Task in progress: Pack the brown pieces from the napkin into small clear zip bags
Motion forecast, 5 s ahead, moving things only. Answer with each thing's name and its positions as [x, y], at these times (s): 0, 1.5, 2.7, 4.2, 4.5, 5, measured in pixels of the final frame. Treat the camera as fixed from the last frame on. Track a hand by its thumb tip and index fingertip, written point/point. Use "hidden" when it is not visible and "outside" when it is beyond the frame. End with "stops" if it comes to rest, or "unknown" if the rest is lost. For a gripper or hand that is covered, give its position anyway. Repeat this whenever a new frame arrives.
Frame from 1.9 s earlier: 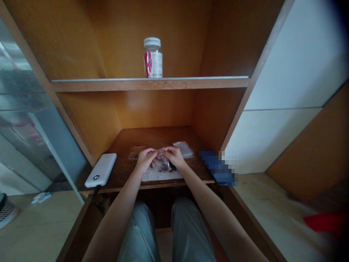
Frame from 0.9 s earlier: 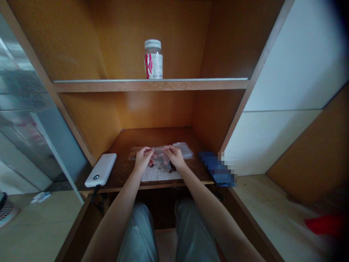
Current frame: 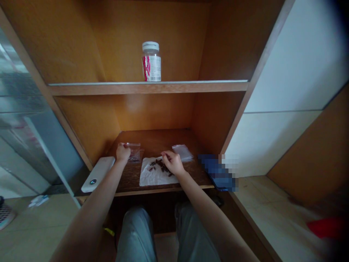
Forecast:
small clear zip bag: [183, 152] [179, 149] [151, 156] [149, 166] stops
left hand: [128, 145]/[129, 145] [132, 153]/[131, 150] [146, 158]/[140, 149] [147, 163]/[147, 167] stops
right hand: [164, 155]/[160, 155] [178, 150]/[180, 149] [152, 164]/[152, 163] [150, 165]/[150, 166] [152, 164]/[151, 164] [150, 167]/[144, 161]

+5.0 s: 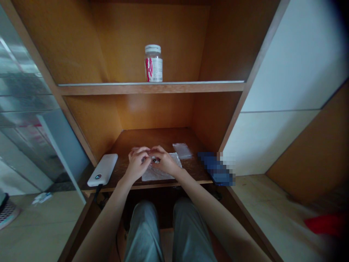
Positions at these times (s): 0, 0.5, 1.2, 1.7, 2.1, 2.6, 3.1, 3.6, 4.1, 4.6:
left hand: [149, 158]/[150, 161] [154, 167]/[153, 152] [152, 166]/[148, 155] stops
right hand: [152, 163]/[147, 157] [154, 164]/[150, 155] [163, 166]/[165, 165] [160, 158]/[160, 159] [152, 154]/[151, 157] [154, 167]/[151, 166] [152, 153]/[151, 153] [160, 153]/[157, 155] [159, 157]/[158, 158] [158, 158]/[156, 158]

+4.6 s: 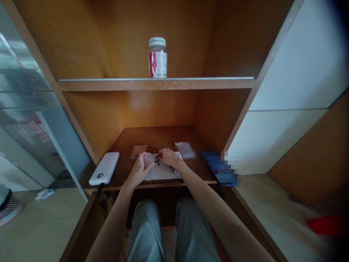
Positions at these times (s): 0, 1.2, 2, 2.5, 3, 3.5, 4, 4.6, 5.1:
small clear zip bag: [149, 159] [149, 159] [149, 159] [149, 160] [150, 159] [150, 160] [155, 148] [159, 148] [161, 152]
left hand: [152, 164]/[148, 155] [152, 163]/[147, 155] [153, 164]/[148, 155] [153, 163]/[148, 155] [153, 163]/[148, 155] [154, 164]/[149, 155] [162, 154]/[155, 142] [162, 158]/[160, 158] [160, 145]/[161, 146]
right hand: [160, 157]/[158, 156] [162, 160]/[165, 158] [159, 151]/[159, 153] [154, 155]/[151, 158] [159, 164]/[160, 164] [156, 156]/[155, 156] [161, 148]/[161, 150] [166, 143]/[165, 144] [167, 145]/[166, 146]

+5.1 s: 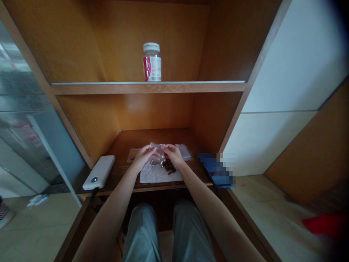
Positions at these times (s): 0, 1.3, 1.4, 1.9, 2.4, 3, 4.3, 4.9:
small clear zip bag: [156, 154] [157, 160] [157, 161] [156, 164] [155, 164] [158, 160] [137, 153] [131, 154]
left hand: [156, 148]/[157, 149] [152, 152]/[155, 153] [152, 153]/[155, 154] [156, 156]/[156, 157] [156, 156]/[155, 157] [152, 152]/[152, 154] [138, 154]/[135, 151] [137, 154]/[134, 150]
right hand: [162, 148]/[161, 148] [164, 150]/[162, 155] [163, 151]/[163, 158] [159, 155]/[157, 157] [158, 156]/[156, 159] [163, 151]/[160, 154] [167, 147]/[163, 146] [177, 150]/[181, 146]

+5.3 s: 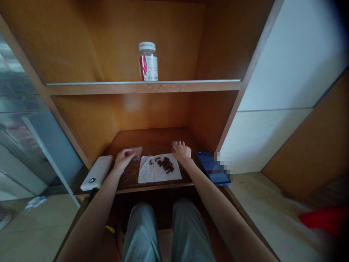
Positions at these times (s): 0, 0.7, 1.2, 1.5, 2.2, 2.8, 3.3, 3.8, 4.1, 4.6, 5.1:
small clear zip bag: [175, 147] hidden [150, 155] [145, 163] [147, 166] [146, 164] [143, 164] stops
left hand: [135, 153]/[133, 151] [141, 145]/[133, 136] [145, 154]/[149, 155] [149, 152]/[149, 154] [148, 158]/[148, 161] [148, 159]/[148, 161] [151, 166]/[149, 152] [145, 167]/[146, 159] stops
right hand: [173, 148]/[178, 145] [171, 141]/[169, 142] [153, 156]/[151, 152] [151, 163]/[147, 156] [153, 160]/[153, 162] [149, 163]/[145, 158] [151, 164]/[149, 155] [162, 155]/[160, 156] [161, 157]/[160, 159] [151, 160]/[151, 159] [159, 161]/[161, 161]

